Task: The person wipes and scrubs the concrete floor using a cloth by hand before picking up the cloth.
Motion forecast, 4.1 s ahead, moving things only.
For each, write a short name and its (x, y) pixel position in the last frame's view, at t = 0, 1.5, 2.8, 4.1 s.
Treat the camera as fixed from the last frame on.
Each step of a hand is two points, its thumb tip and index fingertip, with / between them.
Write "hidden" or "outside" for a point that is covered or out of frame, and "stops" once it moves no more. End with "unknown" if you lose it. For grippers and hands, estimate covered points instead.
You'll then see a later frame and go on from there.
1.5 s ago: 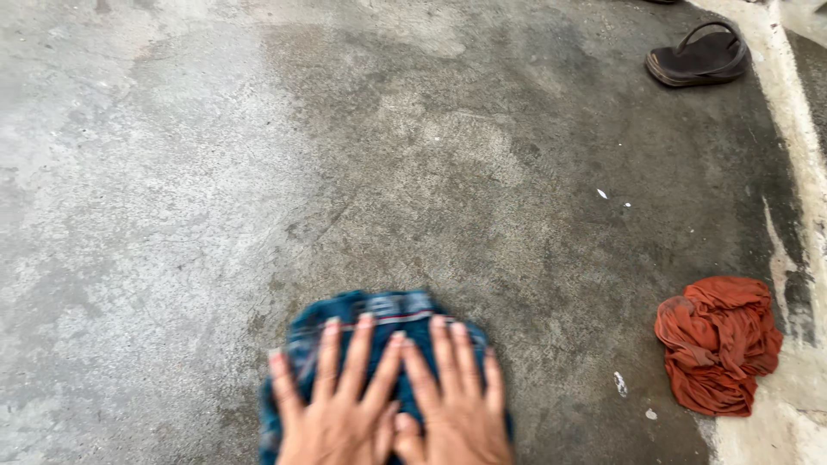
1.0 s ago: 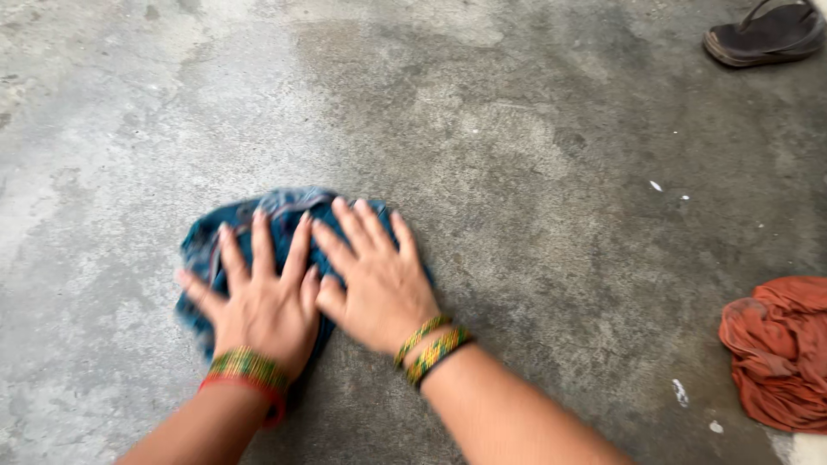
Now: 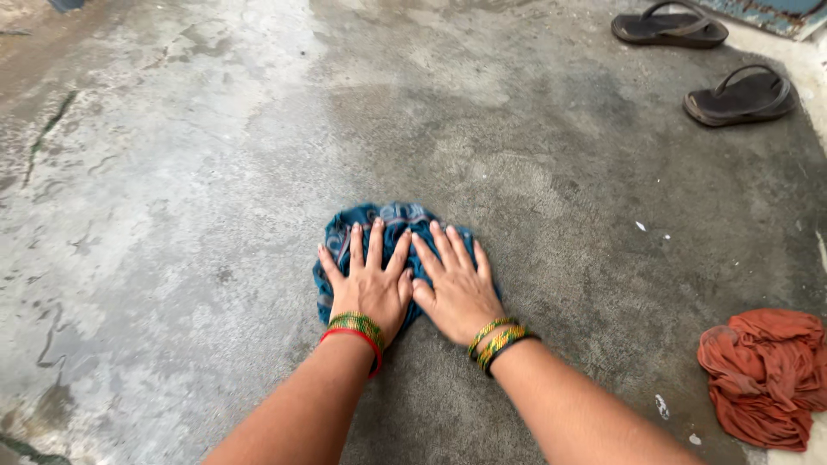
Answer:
blue cloth: (398, 265) (565, 340) (589, 241) (506, 338)
left hand: (407, 274)/(404, 232) (592, 365)/(593, 317) (615, 252)/(608, 218) (528, 357)/(524, 299)
right hand: (415, 285)/(418, 235) (589, 380)/(603, 330) (606, 261)/(614, 225) (522, 369)/(527, 316)

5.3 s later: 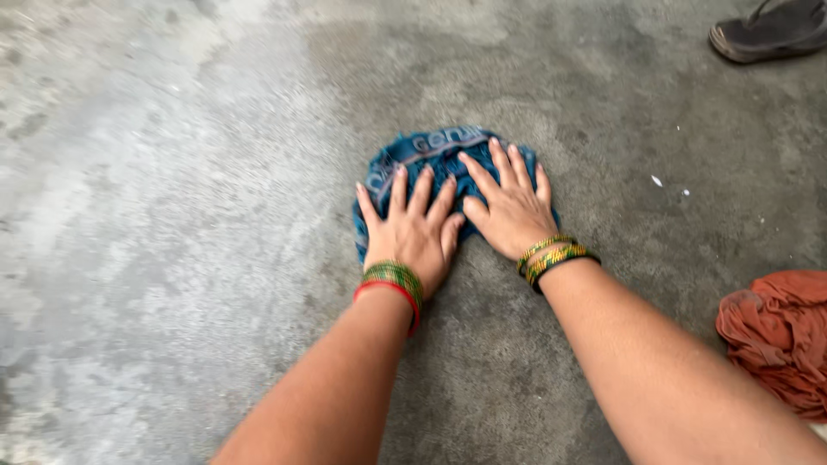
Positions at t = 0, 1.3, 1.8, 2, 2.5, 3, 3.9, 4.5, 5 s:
blue cloth: (452, 191) (378, 190) (375, 260) (355, 175) (483, 112) (566, 155) (615, 203) (376, 233) (622, 268)
left hand: (459, 218)/(450, 177) (332, 307)/(287, 244) (324, 276)/(287, 222) (329, 277)/(289, 222) (329, 276)/(291, 222) (328, 279)/(291, 226) (326, 275)/(294, 224) stops
right hand: (468, 204)/(464, 156) (360, 217)/(330, 178) (346, 282)/(331, 248) (323, 194)/(309, 164) (455, 110)/(462, 85) (529, 165)/(548, 140) (605, 198)/(612, 183) (338, 244)/(343, 201) (582, 265)/(599, 231)

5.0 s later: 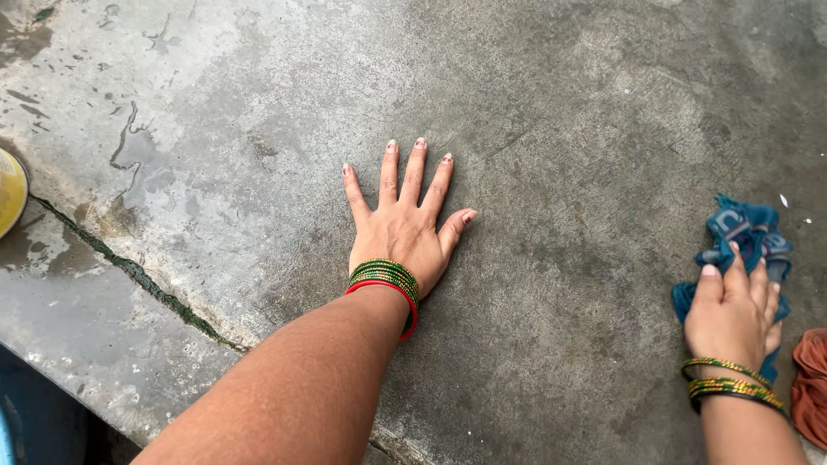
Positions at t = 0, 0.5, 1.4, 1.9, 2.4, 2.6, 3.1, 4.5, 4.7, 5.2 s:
blue cloth: (739, 282) (507, 271) (551, 174) (656, 76) (588, 140) (558, 168) (720, 198) (604, 338) (503, 265) (584, 97)
left hand: (472, 210)/(450, 154) (472, 213)/(445, 157) (476, 212)/(447, 146) (474, 203)/(446, 141) (470, 207)/(445, 146) (471, 208)/(445, 147) (469, 206)/(443, 146) (460, 208)/(436, 148) stops
right hand: (698, 267)/(725, 239) (459, 275)/(477, 229) (510, 178)/(524, 140) (607, 77)/(628, 51) unknown

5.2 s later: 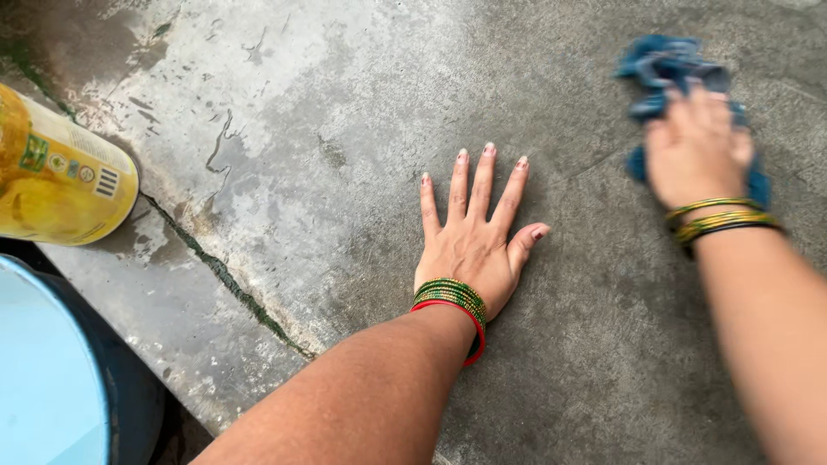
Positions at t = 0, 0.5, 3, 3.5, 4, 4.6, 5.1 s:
blue cloth: (691, 123) (814, 233) hidden (707, 241) (781, 338) (703, 309) (732, 346)
left hand: (546, 228)/(522, 161) (546, 228)/(522, 161) (526, 224)/(502, 166) (515, 224)/(499, 169) stops
right hand: (661, 129)/(676, 95) (757, 191)/(804, 166) unknown

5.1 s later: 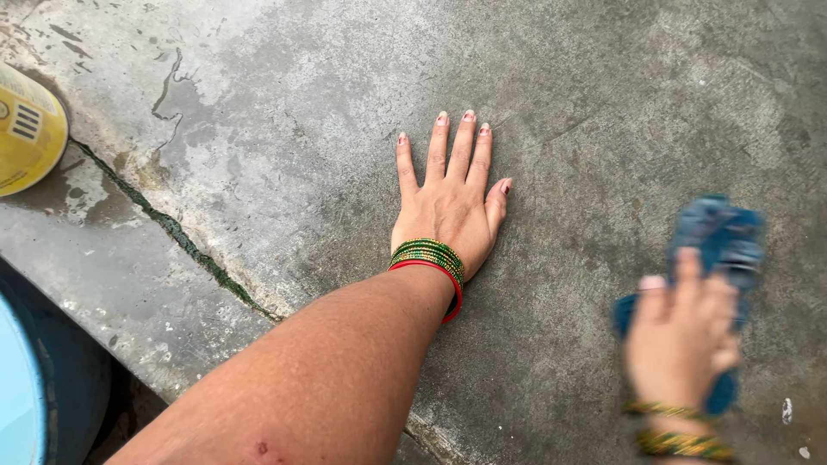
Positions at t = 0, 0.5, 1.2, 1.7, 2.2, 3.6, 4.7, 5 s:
blue cloth: (700, 297) (637, 298) (589, 192) (679, 173) (764, 156) (557, 16) outside outside
left hand: (505, 184)/(484, 126) (507, 184)/(487, 126) (516, 183)/(496, 127) (515, 179)/(488, 122) (506, 185)/(491, 125) (502, 177)/(485, 110) stops
right hand: (652, 283)/(692, 254) (603, 314)/(621, 267) (544, 200)/(557, 154) unknown

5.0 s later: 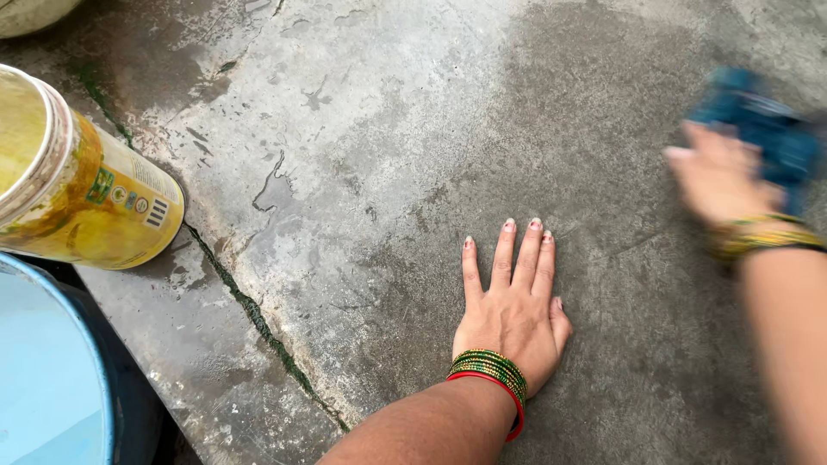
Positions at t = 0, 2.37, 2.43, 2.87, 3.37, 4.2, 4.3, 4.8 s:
blue cloth: (756, 142) (784, 342) (721, 309) (774, 244) (815, 378) outside outside (658, 435)
left hand: (558, 303)/(546, 234) (562, 313)/(553, 245) (562, 312)/(553, 245) (558, 312)/(548, 246) (554, 307)/(545, 243) (548, 310)/(542, 247) stops
right hand: (663, 150)/(680, 117) (721, 319)/(759, 296) (649, 303)/(679, 270) (700, 225)/(717, 191) unknown

